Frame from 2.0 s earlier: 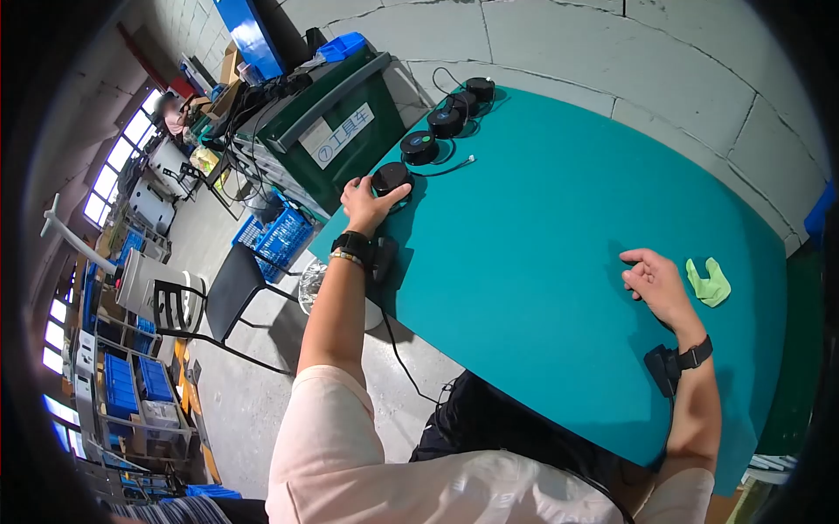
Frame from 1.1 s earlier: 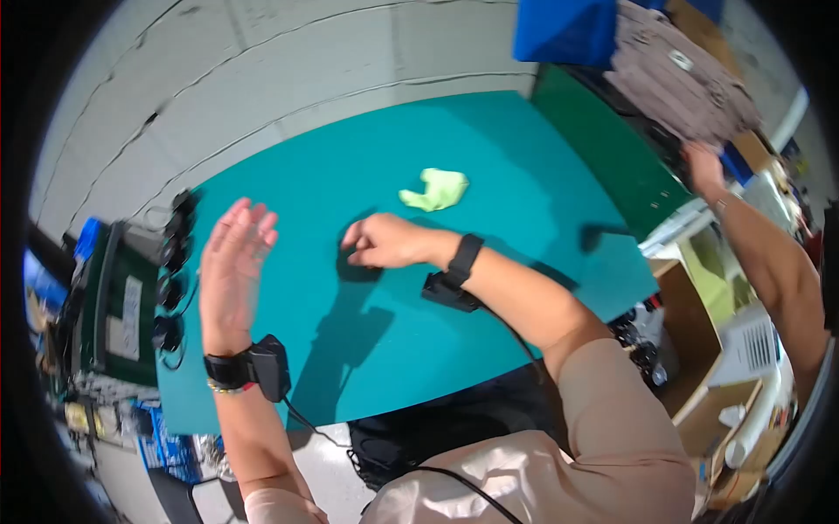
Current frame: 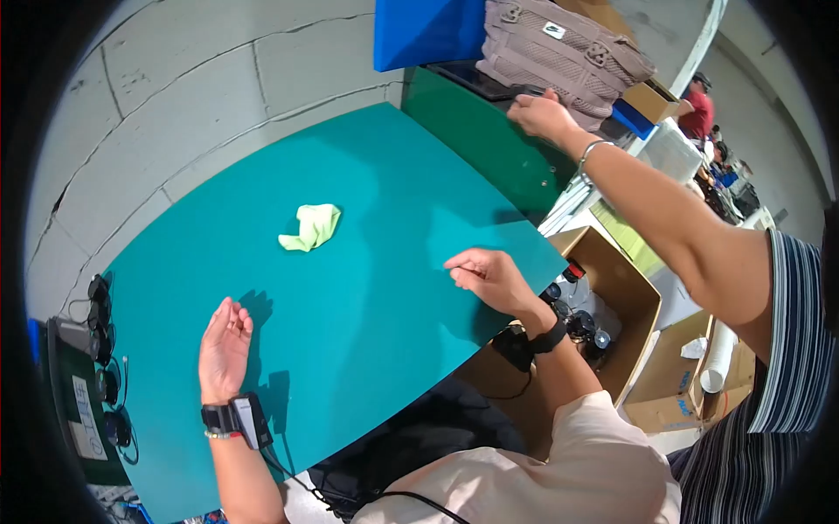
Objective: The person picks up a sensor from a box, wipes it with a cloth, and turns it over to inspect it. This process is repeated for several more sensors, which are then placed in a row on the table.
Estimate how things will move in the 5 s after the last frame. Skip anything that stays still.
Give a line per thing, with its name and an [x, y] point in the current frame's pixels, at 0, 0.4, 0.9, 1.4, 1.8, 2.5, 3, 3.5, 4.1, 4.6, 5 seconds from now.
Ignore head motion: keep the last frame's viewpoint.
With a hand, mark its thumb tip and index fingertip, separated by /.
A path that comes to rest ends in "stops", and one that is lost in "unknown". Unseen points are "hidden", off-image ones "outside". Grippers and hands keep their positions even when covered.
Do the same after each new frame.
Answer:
black rectangular device: hidden [439, 185] [465, 217] [489, 113] [556, 86] [528, 110] stops
left hand: [222, 306]/[229, 303] [222, 307]/[228, 302] [222, 307]/[229, 302] [223, 307]/[230, 302] [223, 306]/[230, 300] [223, 306]/[230, 302] [222, 307]/[229, 302] [222, 307]/[230, 301] [212, 309]/[221, 298] [191, 324]/[197, 310] [201, 324]/[206, 310]
right hand: [456, 273]/[451, 269] [489, 239]/[485, 223] [460, 225]/[485, 180] [494, 135]/[499, 106] [559, 85]/[560, 88] [540, 102]/[550, 100] [552, 129]/[557, 117] [574, 136]/[587, 121] [573, 359]/[577, 366] [579, 330]/[592, 319] [571, 330]/[582, 317]

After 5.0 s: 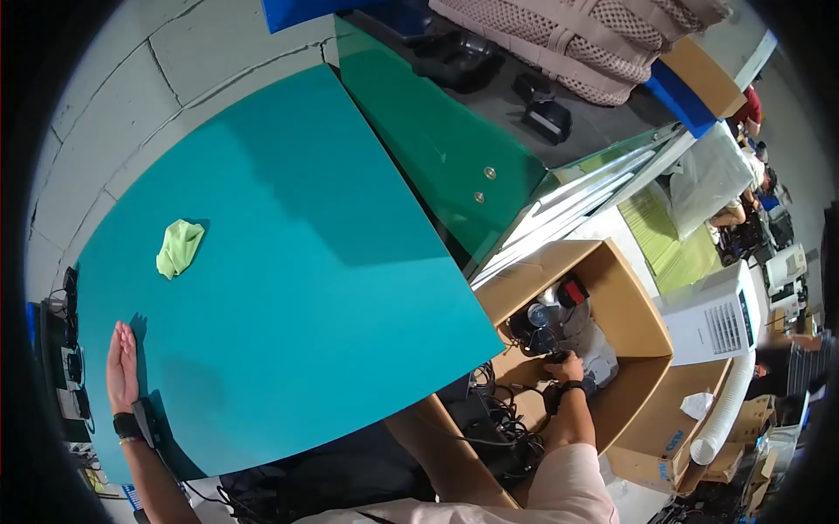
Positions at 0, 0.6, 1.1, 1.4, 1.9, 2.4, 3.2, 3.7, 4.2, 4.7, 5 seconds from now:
round black sensor with cable: [557, 358] [673, 403] [80, 343] [85, 351] [109, 359] [115, 364] [104, 354] [89, 357] [92, 368] [105, 371] [105, 366]
left hand: [113, 336]/[121, 321] [108, 335]/[117, 322] [73, 371]/[89, 363] [78, 362]/[89, 344] [97, 362]/[101, 343] [86, 354]/[97, 348] [115, 383]/[93, 333] [93, 368]/[85, 345] [74, 369]/[91, 351] [91, 377]/[112, 357] [96, 372]/[105, 348]
right hand: [549, 368]/[569, 354] [706, 443]/[697, 336] [89, 370]/[71, 309] [84, 367]/[80, 323] [98, 349]/[103, 336] [96, 351]/[97, 347] [105, 337]/[106, 327] [123, 305]/[124, 295] [119, 279]/[125, 258] [102, 382]/[110, 361] [104, 383]/[108, 340]

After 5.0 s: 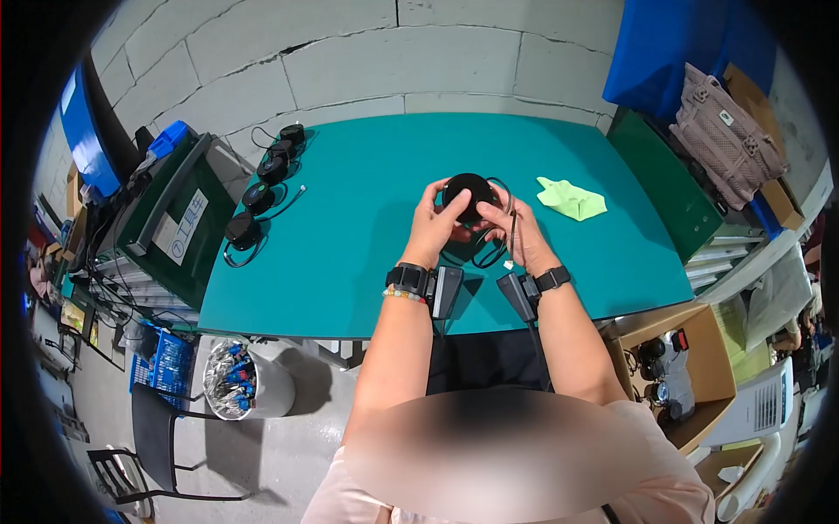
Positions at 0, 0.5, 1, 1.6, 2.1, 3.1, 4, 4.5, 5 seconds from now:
round black sensor with cable: [468, 198] [481, 194] [484, 198] [475, 202] [467, 197] [464, 197] [444, 190] [475, 206] [465, 207]
left hand: [466, 192]/[460, 188] [455, 188]/[475, 188] [475, 204]/[470, 191] [458, 191]/[465, 193] [445, 183]/[469, 187] [437, 175]/[473, 181] [410, 177]/[451, 185] [454, 182]/[478, 198] [449, 182]/[454, 198]
right hand: [482, 204]/[481, 185] [506, 192]/[490, 181] [509, 184]/[484, 208] [504, 189]/[483, 201] [499, 195]/[488, 197] [512, 127]/[485, 160] [500, 190]/[490, 188] [478, 214]/[476, 223] [488, 224]/[473, 217]

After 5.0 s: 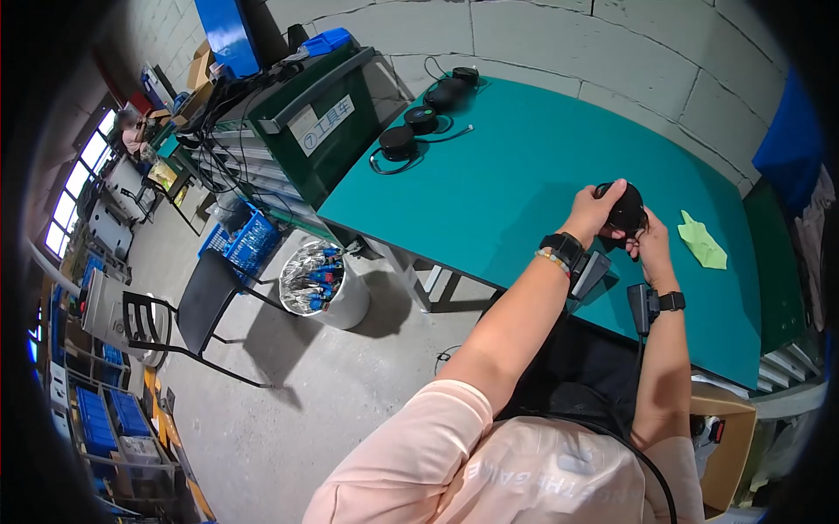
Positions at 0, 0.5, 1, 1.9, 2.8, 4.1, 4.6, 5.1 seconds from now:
round black sensor with cable: [621, 208] [403, 174] [370, 188] stops
round black sensor with cable: hidden hidden hidden hidden hidden hidden [734, 486] [794, 239]
left hand: [623, 179]/[616, 195] [411, 155]/[391, 171] [377, 173]/[341, 177] [609, 148]/[599, 139] [568, 171]/[572, 178] [589, 184]/[594, 190] [594, 187]/[597, 193] [598, 178]/[598, 186]
right hand: [635, 232]/[624, 220] [631, 223]/[621, 212] [632, 224]/[621, 214] [632, 222]/[623, 213] [729, 487]/[725, 487] [665, 478]/[672, 489] [736, 489]/[737, 480] [800, 265]/[792, 235]

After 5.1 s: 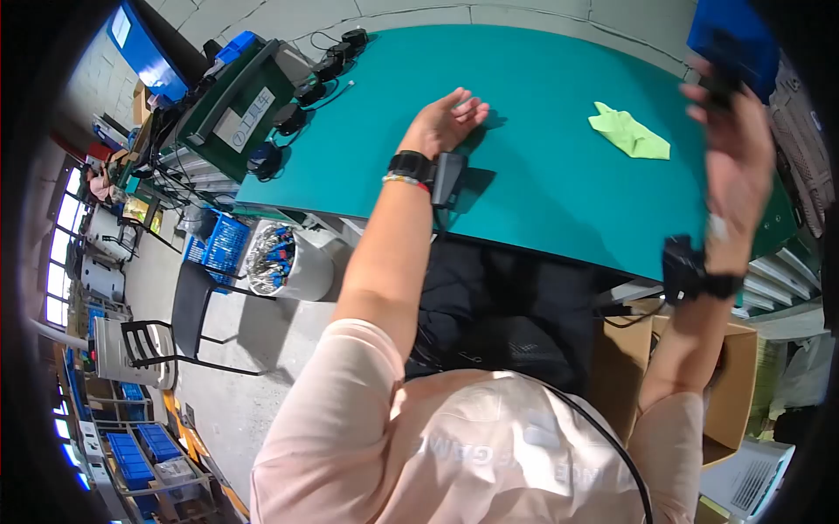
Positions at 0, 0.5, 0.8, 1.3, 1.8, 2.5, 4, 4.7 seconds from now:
round black sensor with cable: [722, 76] [519, 67] [505, 73] [501, 87] [495, 86] [498, 94] [507, 90] [506, 87]
light green cloth: [629, 134] [629, 134] [629, 134] [629, 134] [629, 134] [505, 90] [529, 92] [560, 103]
left hand: [462, 87]/[470, 96] [487, 64]/[503, 72] [476, 71]/[496, 79] [493, 90]/[495, 78] [485, 83]/[493, 84] [500, 101]/[502, 82] [471, 67]/[511, 95] [491, 83]/[500, 81]
right hand: [743, 109]/[719, 74] [512, 89]/[541, 54] [504, 82]/[520, 65] [522, 82]/[516, 72] [556, 100]/[562, 93] [512, 86]/[516, 76] [539, 81]/[531, 73] [558, 82]/[555, 73]

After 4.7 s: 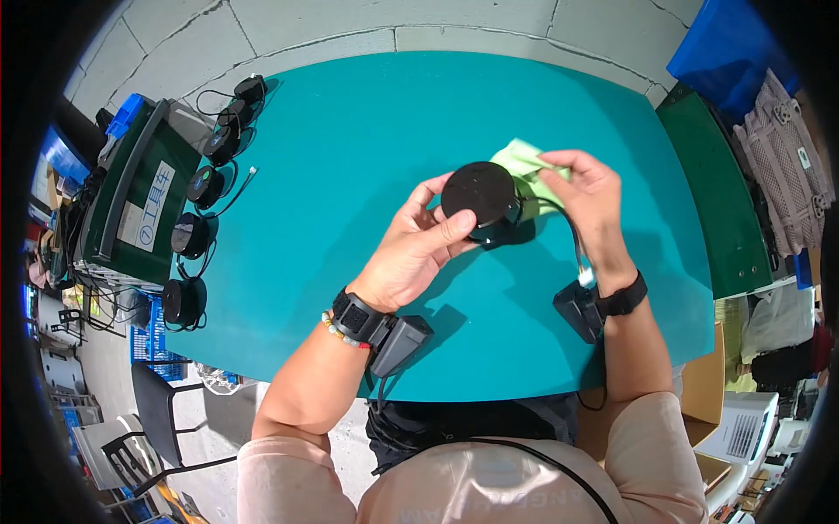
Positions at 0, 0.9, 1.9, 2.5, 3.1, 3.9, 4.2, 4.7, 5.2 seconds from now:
round black sensor with cable: [480, 200] [502, 218] [197, 245] [166, 210] [209, 136] hidden hidden hidden hidden
light green cloth: [530, 174] [572, 157] stops
left hand: [461, 206]/[465, 180] [472, 212]/[477, 194] [220, 245]/[201, 239] [181, 204]/[168, 222] [221, 134]/[196, 151] [180, 88]/[199, 72] [490, 284]/[483, 250] [474, 271]/[464, 258] [471, 262]/[460, 267]
right hand: [546, 175]/[541, 158] [518, 188]/[500, 184] [497, 210]/[485, 192] [498, 209]/[485, 193] [500, 201]/[487, 187] [501, 197]/[486, 185] [593, 235]/[582, 218] [689, 388]/[686, 388] [652, 353]/[662, 354]

